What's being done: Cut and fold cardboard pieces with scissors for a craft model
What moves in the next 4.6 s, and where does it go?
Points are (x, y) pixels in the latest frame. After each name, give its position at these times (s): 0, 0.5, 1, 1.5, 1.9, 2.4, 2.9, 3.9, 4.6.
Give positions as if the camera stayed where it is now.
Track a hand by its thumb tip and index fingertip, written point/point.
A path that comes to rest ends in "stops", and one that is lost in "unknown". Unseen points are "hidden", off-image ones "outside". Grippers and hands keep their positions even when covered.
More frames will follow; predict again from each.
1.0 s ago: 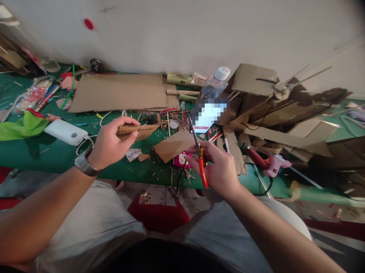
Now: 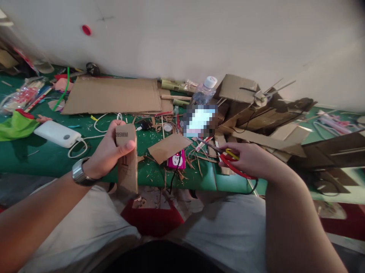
red and yellow scissors: (227, 157) (215, 160) (218, 163) stops
folded printed cardboard piece: (127, 159) (135, 163) (139, 167) (157, 183) (156, 172) (146, 156) (135, 149) (145, 164) (161, 152)
left hand: (136, 142)/(125, 132) (146, 152)/(138, 143) (150, 160)/(154, 146) (164, 190)/(168, 147) (170, 195)/(153, 134) (157, 175)/(145, 141) (139, 150)/(134, 129) (141, 151)/(158, 146) (150, 147)/(147, 140)
right hand: (221, 160)/(217, 150) (213, 162)/(208, 154) (209, 141)/(208, 139) (163, 194)/(170, 197) (162, 186)/(160, 180) (158, 184)/(155, 172) (159, 176)/(160, 165) (163, 166)/(161, 171) (172, 162)/(171, 160)

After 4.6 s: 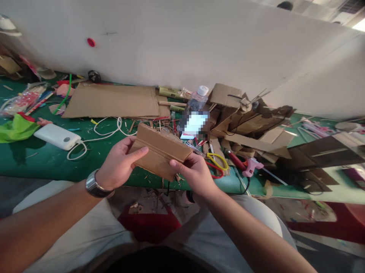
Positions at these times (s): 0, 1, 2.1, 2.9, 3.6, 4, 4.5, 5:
folded printed cardboard piece: (159, 152) (162, 165) (159, 173) (161, 173) (161, 171) (161, 171) (160, 173) (157, 174)
left hand: (149, 147)/(146, 141) (156, 161)/(156, 160) (154, 167)/(152, 164) (159, 170)/(156, 165) (158, 169)/(160, 164) (159, 169)/(160, 163) (158, 171)/(158, 168) (156, 169)/(159, 167)
right hand: (169, 161)/(169, 159) (166, 167)/(162, 162) (165, 169)/(160, 169) (161, 170)/(161, 167) (161, 170)/(161, 167) (162, 170)/(161, 166) (161, 172)/(164, 173) (164, 171)/(158, 166)

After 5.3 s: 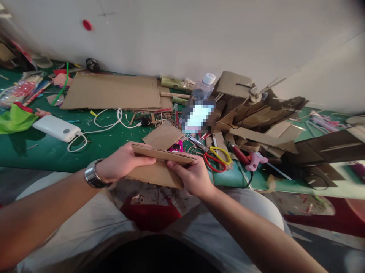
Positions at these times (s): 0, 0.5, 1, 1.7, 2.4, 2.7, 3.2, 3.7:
folded printed cardboard piece: (160, 165) (155, 153) (134, 121) (140, 147) (145, 152) (145, 152) (144, 154) (148, 152)
small flat cardboard piece: (163, 136) (163, 136) (163, 138) (153, 150) stops
left hand: (159, 159)/(156, 157) (156, 180)/(157, 152) (137, 133)/(131, 124) (138, 159)/(141, 143) (141, 164)/(149, 151) (142, 163)/(148, 150) (141, 168)/(152, 153) (148, 170)/(155, 151)
right hand: (167, 161)/(165, 160) (167, 161)/(163, 157) (161, 167)/(160, 156) (155, 183)/(153, 176) (159, 171)/(156, 172) (159, 170)/(156, 171) (159, 170)/(152, 163) (158, 172)/(154, 161)

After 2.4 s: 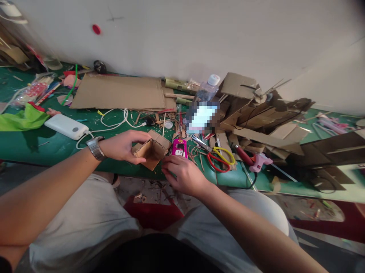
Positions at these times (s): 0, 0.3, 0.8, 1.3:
left hand: (147, 162)/(154, 150) (148, 161)/(154, 149) (146, 166)/(157, 152) (153, 168)/(159, 150)
right hand: (163, 169)/(161, 171) (164, 169)/(161, 169) (164, 169)/(157, 162) (162, 171)/(158, 160)

